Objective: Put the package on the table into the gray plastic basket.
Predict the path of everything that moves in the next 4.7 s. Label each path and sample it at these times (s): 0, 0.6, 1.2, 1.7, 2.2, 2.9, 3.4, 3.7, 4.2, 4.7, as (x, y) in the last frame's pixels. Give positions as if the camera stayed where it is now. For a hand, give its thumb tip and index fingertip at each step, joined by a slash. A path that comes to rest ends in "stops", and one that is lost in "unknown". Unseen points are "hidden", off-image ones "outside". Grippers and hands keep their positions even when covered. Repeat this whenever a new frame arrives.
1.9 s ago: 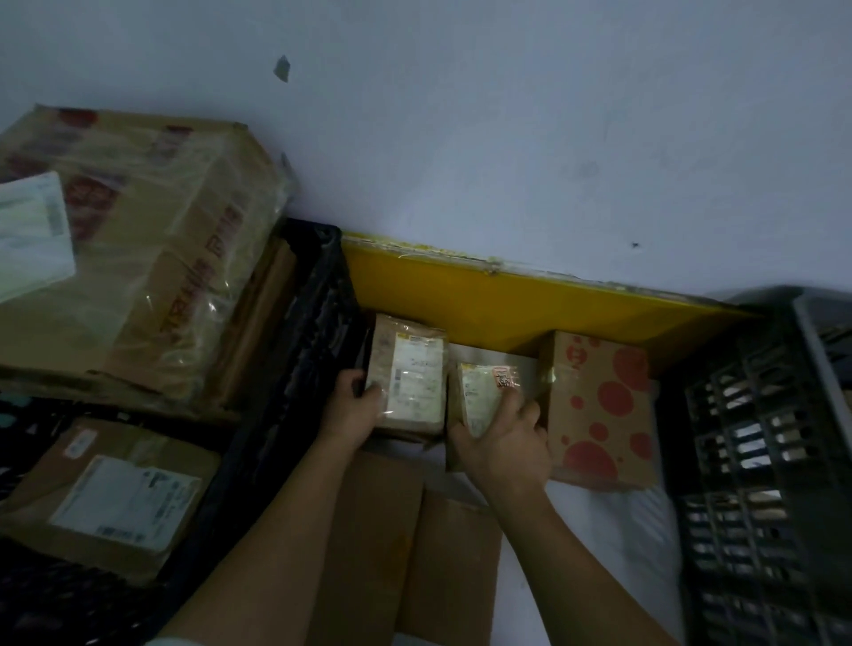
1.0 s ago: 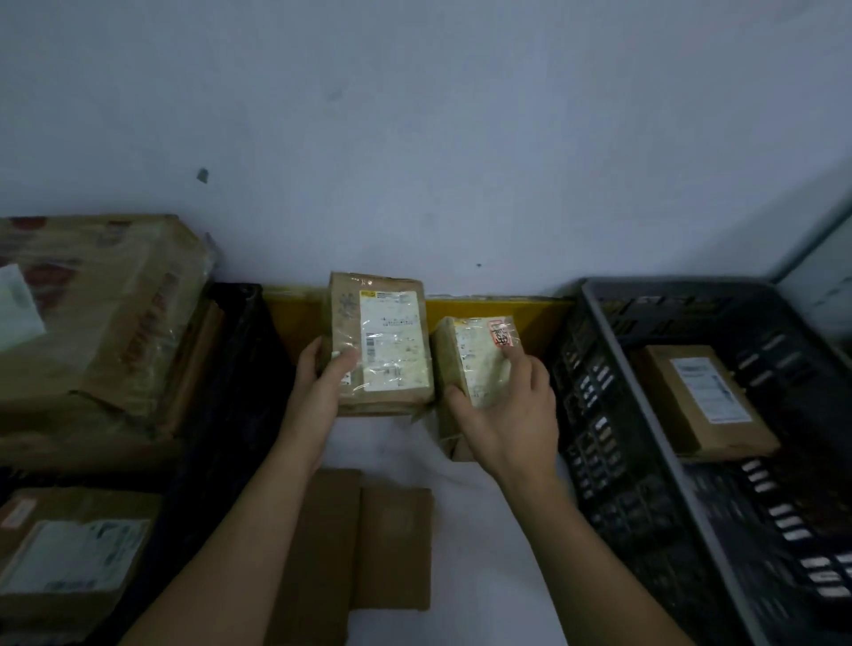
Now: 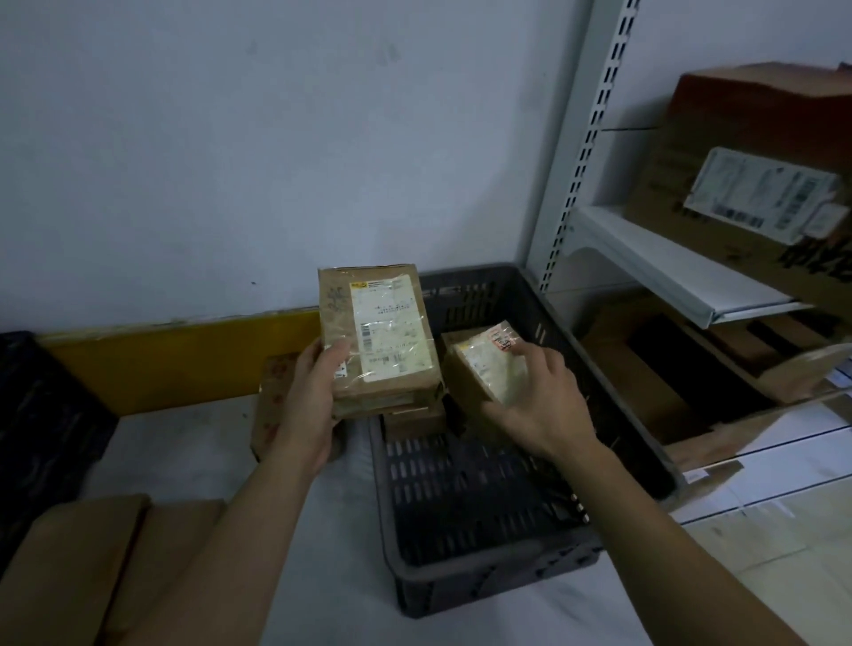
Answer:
clear-taped brown box with pale yellow label: (379, 337) (373, 328) (386, 326) (465, 345) (451, 499) (445, 524) (444, 518) (442, 510) stops
small taped box with pale label and red stamp: (487, 370) (424, 442) (415, 446) (429, 437) stops
left hand: (351, 346)/(345, 338) (350, 338)/(344, 341) (352, 344)/(339, 342) (443, 354)/(412, 348) (412, 406)/(387, 373) (412, 413)/(388, 381) (410, 413)/(370, 372) (347, 420)/(301, 389) (136, 568)/(108, 537) (138, 596)/(131, 574)
right hand: (480, 409)/(515, 349) (448, 471)/(426, 415) (434, 458)/(424, 432) (479, 352)/(479, 341) (465, 509)/(466, 473) (457, 533)/(451, 516) (450, 482)/(470, 459) (404, 405)/(427, 389) (194, 561)/(232, 494) (191, 621)/(215, 565)

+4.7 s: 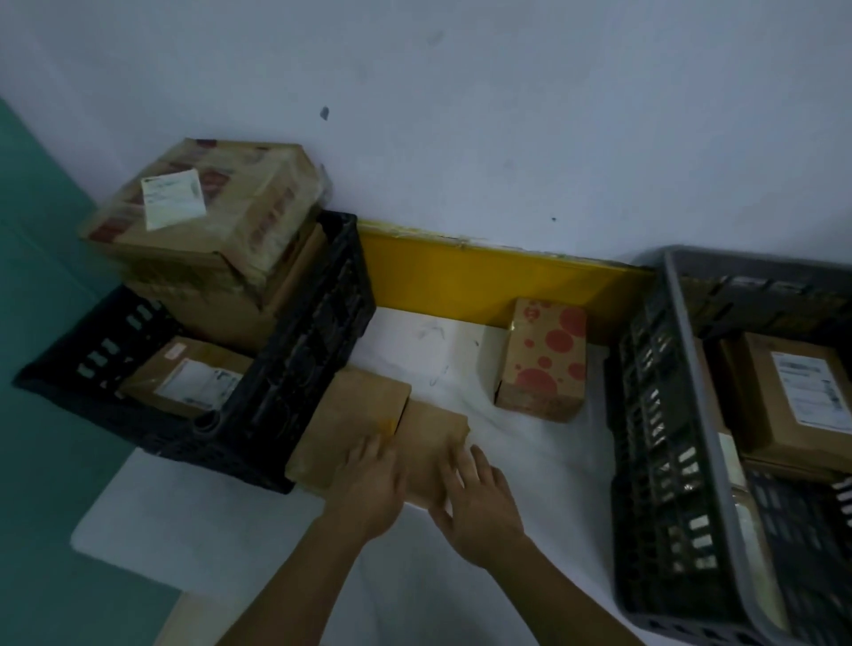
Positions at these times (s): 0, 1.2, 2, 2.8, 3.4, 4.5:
small brown box with blue-and-white label: (429, 450) (487, 403) (485, 409) (479, 441) (479, 449) (479, 449)
brown box with yellow tape and red-marked label: (346, 426) (346, 426) (346, 426) (369, 438) (386, 418) (438, 364)
left hand: (402, 469)/(391, 446) (440, 393)/(449, 387) (447, 414)/(448, 397) (366, 466)/(324, 423) (357, 419)/(373, 417) (392, 380)/(405, 377)
right hand: (431, 509)/(444, 469) (509, 438)/(517, 405) (496, 441)/(513, 413) (449, 474)/(466, 438) (379, 449)/(405, 428) (502, 400)/(497, 372)

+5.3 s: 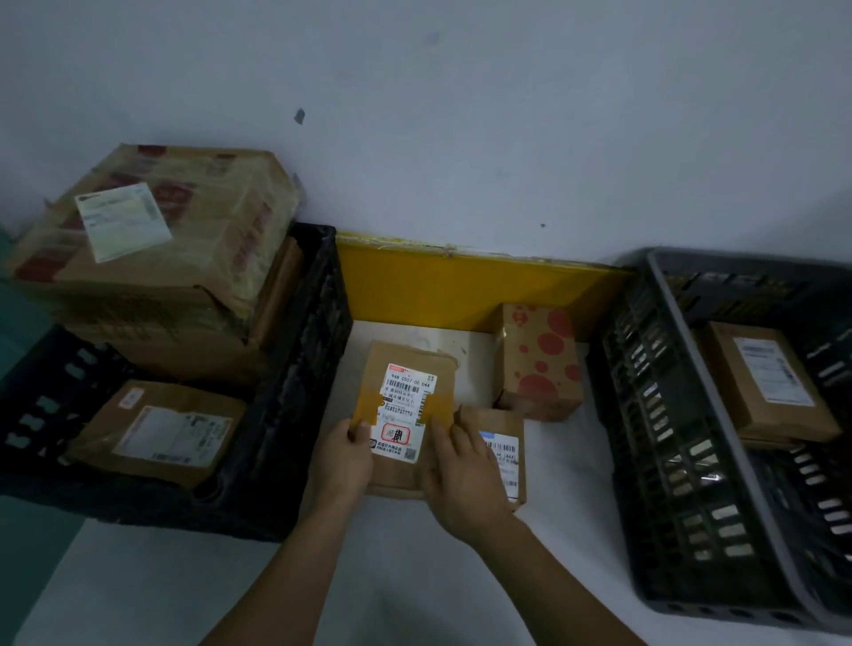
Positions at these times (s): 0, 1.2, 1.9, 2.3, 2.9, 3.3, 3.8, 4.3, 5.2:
brown box with yellow tape and red-marked label: (405, 420) (393, 439) stops
cardboard box with red dots: (538, 360) (537, 353) (551, 307) (550, 281) (560, 293) (553, 323) (566, 390) (559, 322) (542, 357)
left hand: (363, 425)/(369, 435) (520, 393)/(499, 367) (516, 342)/(497, 317) (547, 306)/(524, 288) (551, 319)/(489, 280) (508, 319)/(510, 288) (525, 329)/(538, 299) (525, 329)/(490, 309) (489, 422)/(472, 378)
right hand: (422, 459)/(437, 418) (531, 389)/(579, 383) (558, 349)/(599, 335) (526, 366)/(570, 317) (555, 364)/(558, 315) (602, 340)/(639, 294) (606, 354)/(594, 309) (606, 335)/(608, 348) (572, 371)/(577, 386)

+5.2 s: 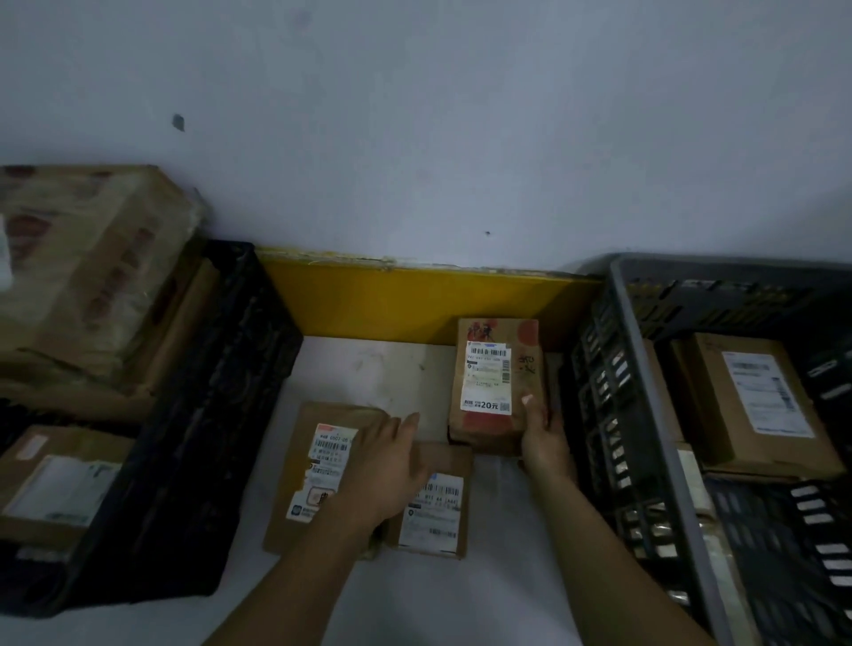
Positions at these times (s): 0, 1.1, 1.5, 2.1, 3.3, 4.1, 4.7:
small brown box with blue-and-white label: (431, 502) (430, 494) (486, 477) (797, 505) (755, 533) (777, 548) (777, 548)
left hand: (431, 460)/(416, 407) (402, 486)/(395, 435) (445, 456)/(438, 420) (753, 498)/(669, 384) (732, 482)/(696, 419) (699, 459)/(641, 396) (365, 549)/(316, 479)
right hand: (531, 395)/(543, 407) (442, 516)/(464, 478) (505, 521)/(541, 472) (809, 558)/outside (713, 538)/(762, 493) (753, 456)/(763, 465) (436, 505)/(483, 426)

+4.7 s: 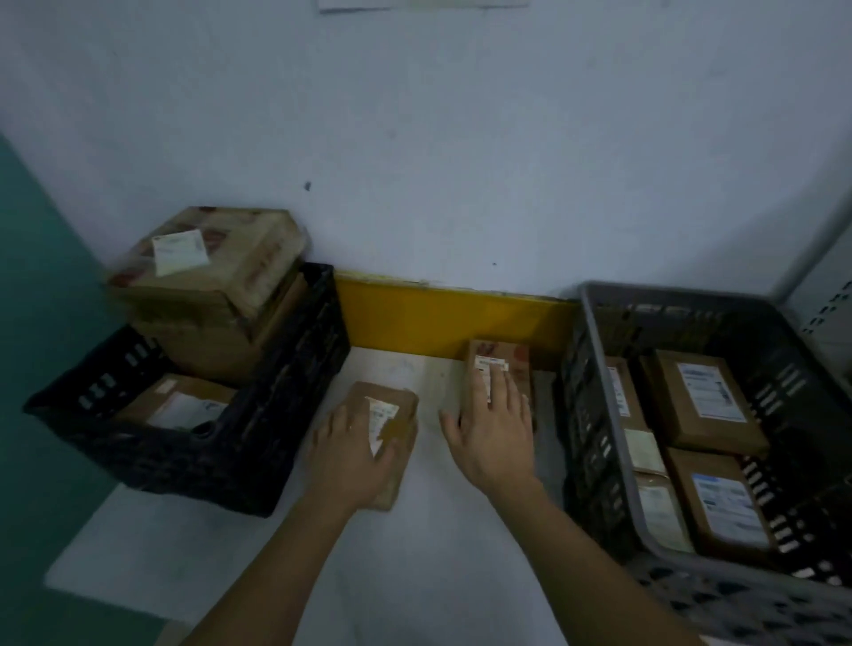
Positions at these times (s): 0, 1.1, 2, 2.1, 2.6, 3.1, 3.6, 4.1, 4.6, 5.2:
brown box with yellow tape and red-marked label: (378, 440) (389, 434) (413, 386) (409, 375) (409, 337) (485, 331) (592, 320) (638, 326) (660, 328) (686, 327)
cardboard box with red dots: (497, 380) (490, 381) (484, 375) (482, 366) (499, 311) (619, 322) (807, 350) (730, 371) (708, 373) (742, 362)
left hand: (395, 438)/(362, 407) (362, 452)/(347, 462) (389, 398)/(387, 405) (386, 388)/(384, 397) (385, 352)/(378, 346) (452, 345)/(458, 333) (560, 328)/(557, 319) (605, 340)/(592, 330) (624, 338)/(612, 329) (655, 329)/(644, 323)
right hand: (444, 408)/(478, 369) (481, 422)/(512, 408) (502, 397)/(515, 401) (498, 386)/(512, 393) (520, 337)/(551, 329) (646, 376)/(682, 369) outside (800, 370)/(778, 398) (764, 382)/(772, 407) (749, 345)/(719, 345)

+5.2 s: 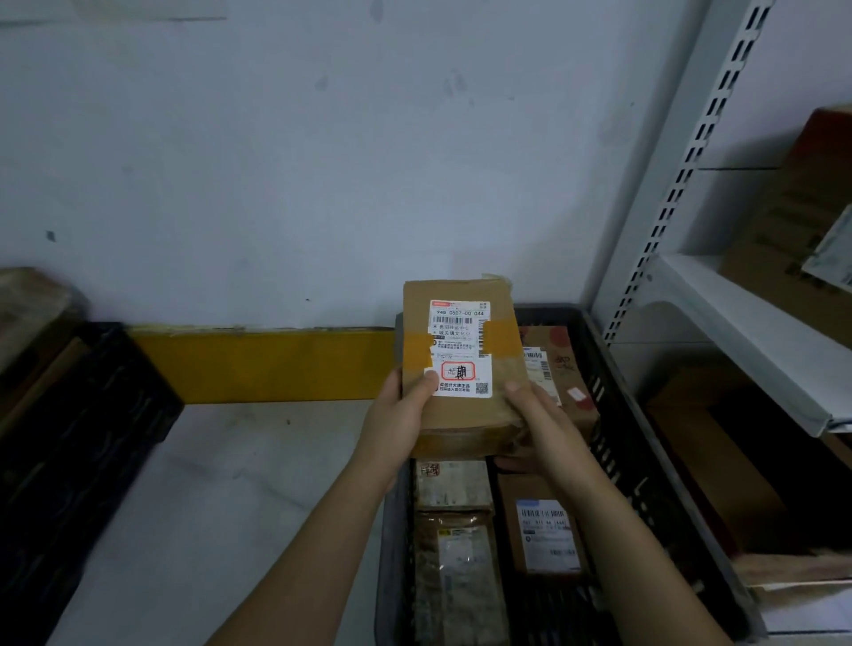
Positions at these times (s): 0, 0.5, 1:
brown box with yellow tape and red-marked label: (462, 365) (452, 372) (451, 389)
left hand: (431, 372)/(429, 361) (426, 391)/(409, 362) (437, 426)/(426, 402)
right hand: (514, 381)/(503, 376) (499, 380)/(487, 396) (477, 441)/(474, 393)

